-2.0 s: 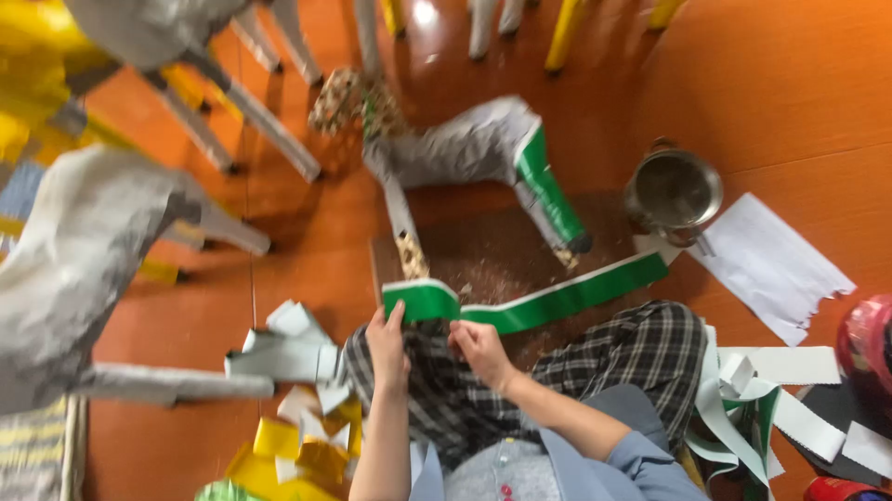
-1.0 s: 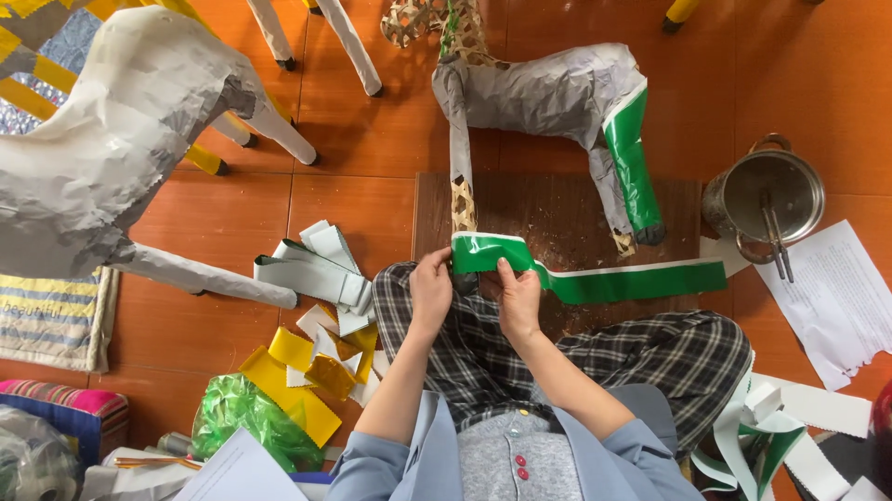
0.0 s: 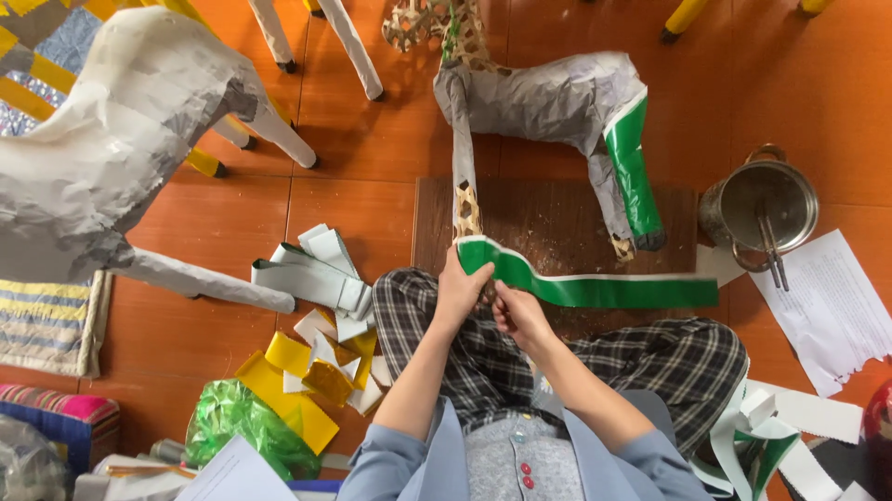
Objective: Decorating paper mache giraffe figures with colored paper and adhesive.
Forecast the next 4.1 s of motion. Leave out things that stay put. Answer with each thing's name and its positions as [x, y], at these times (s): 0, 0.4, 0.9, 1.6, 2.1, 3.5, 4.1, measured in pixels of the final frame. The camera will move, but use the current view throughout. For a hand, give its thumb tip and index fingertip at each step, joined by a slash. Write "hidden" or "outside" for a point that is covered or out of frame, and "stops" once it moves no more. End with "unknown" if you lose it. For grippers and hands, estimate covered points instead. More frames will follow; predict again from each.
long green paper strip with white back: [569, 289] [568, 285] [548, 279] [575, 192] [551, 213] [556, 176] [507, 202]
left hand: [491, 265]/[469, 246] [499, 274]/[490, 252] [483, 265]/[429, 227] [505, 227]/[460, 195] [493, 249]/[475, 241] [534, 211]/[518, 168] [491, 227]/[462, 207]
right hand: [499, 281]/[501, 304] [461, 243]/[463, 259] [468, 252]/[466, 254] [506, 231]/[498, 239] [510, 252]/[506, 267] [506, 216]/[492, 227] [502, 211]/[491, 212]

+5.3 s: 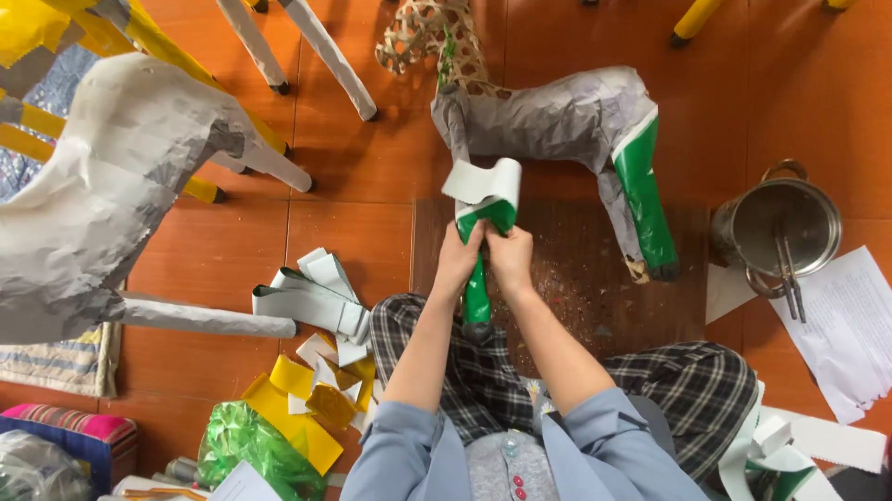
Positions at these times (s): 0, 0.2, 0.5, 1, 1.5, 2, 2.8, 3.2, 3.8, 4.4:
long green paper strip with white back: [485, 214] [470, 232] [470, 237] [470, 240] [473, 240] [472, 240] [469, 235] [472, 232] [473, 222] [474, 267]
left hand: [481, 225]/[464, 221] [482, 225]/[471, 221] [480, 233]/[467, 219] [481, 236]/[466, 223] [483, 233]/[467, 221] [486, 238]/[448, 216] [484, 233]/[455, 216] [485, 230]/[455, 209] [487, 220]/[452, 206] [480, 226]/[453, 214]
right hand: [486, 222]/[481, 226] [494, 246]/[488, 241] [494, 295]/[458, 305] [487, 299]/[463, 306] [493, 295]/[466, 303] [513, 216]/[505, 219] [492, 295]/[463, 303] [494, 294]/[466, 300] [501, 206]/[495, 202] [450, 215]/[458, 225]

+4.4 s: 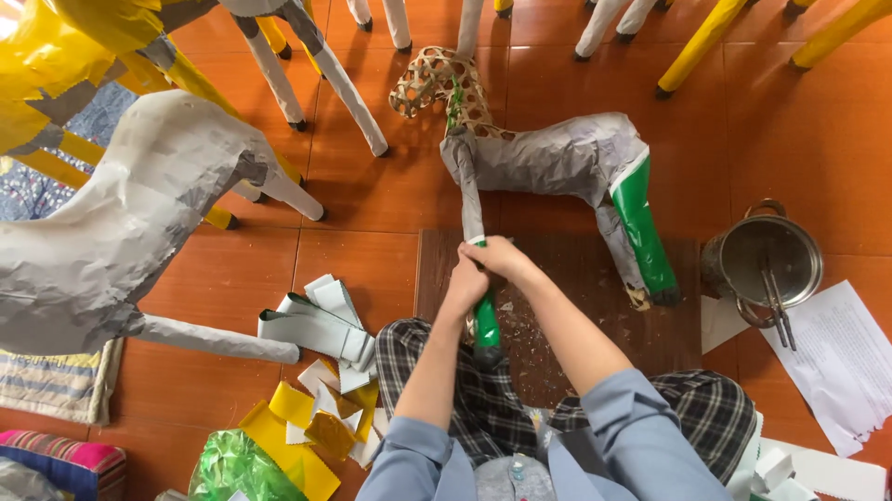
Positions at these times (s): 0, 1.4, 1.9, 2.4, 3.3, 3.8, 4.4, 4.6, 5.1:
gray paper mache giraffe with woven head: [541, 161] [550, 165] [557, 168] [573, 174] [554, 163] [553, 161] [564, 169] [563, 164] [569, 162]
long green paper strip with white back: [484, 299] [489, 243] [489, 293] [497, 297] [487, 283] [486, 279] [502, 287] [505, 283] [515, 286]
thin dark glue stick: [774, 306] [774, 306] [774, 306] [774, 306] [778, 288] [703, 290] [547, 271] [501, 259] [505, 259]
left hand: [491, 259]/[465, 247] [498, 245]/[474, 232] [495, 256]/[480, 229] [484, 234]/[456, 202] [483, 229]/[475, 210] [475, 217]/[471, 205] [462, 226]/[472, 210] [457, 225]/[469, 212] [467, 229]/[477, 214]
right hand: [462, 248]/[468, 258] [498, 237]/[493, 242] [470, 228]/[471, 241] [486, 226]/[479, 228] [763, 290]/[767, 273] [691, 301]/[681, 299] [571, 291]/[567, 271] [537, 285]/[529, 267] [552, 303]/[537, 270]

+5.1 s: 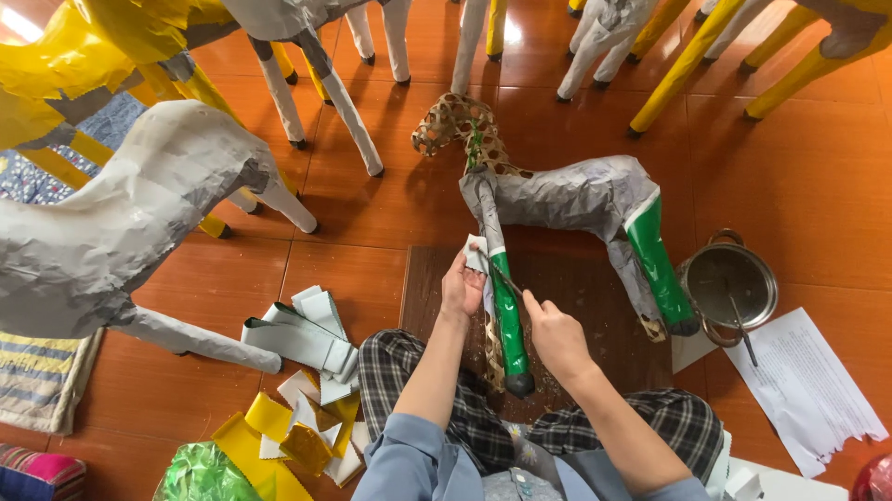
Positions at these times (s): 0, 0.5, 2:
thin dark glue stick: [502, 274] [755, 309] [727, 320]
left hand: [463, 253]/[472, 239] [460, 246]/[492, 238] [520, 277]/[513, 271]
right hand: [543, 321]/[529, 290] [762, 326]/[771, 307] [509, 237]/[507, 248]

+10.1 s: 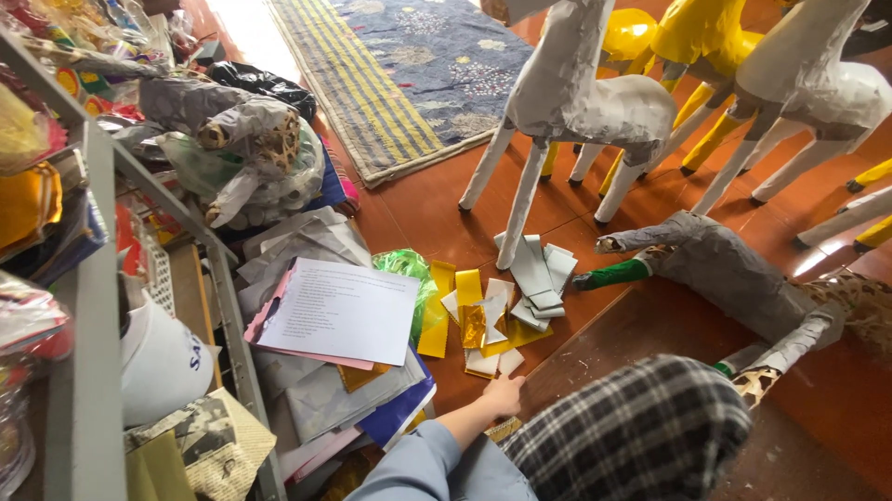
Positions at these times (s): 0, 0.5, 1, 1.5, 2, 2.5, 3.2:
gray paper mache giraffe with woven head: [732, 278] [732, 278] [676, 260] [689, 268] [742, 290] [726, 314] [746, 332]
long green paper strip with white back: [723, 369] [723, 369] [639, 333] [660, 344] [700, 403] [735, 456] [774, 487]
left hand: [516, 404]/[522, 382] [528, 333]/[531, 328] [603, 404]/[599, 402] [612, 404]/[606, 400] [596, 401]/[600, 397] [570, 404]/[547, 384] [572, 408]/[591, 397]

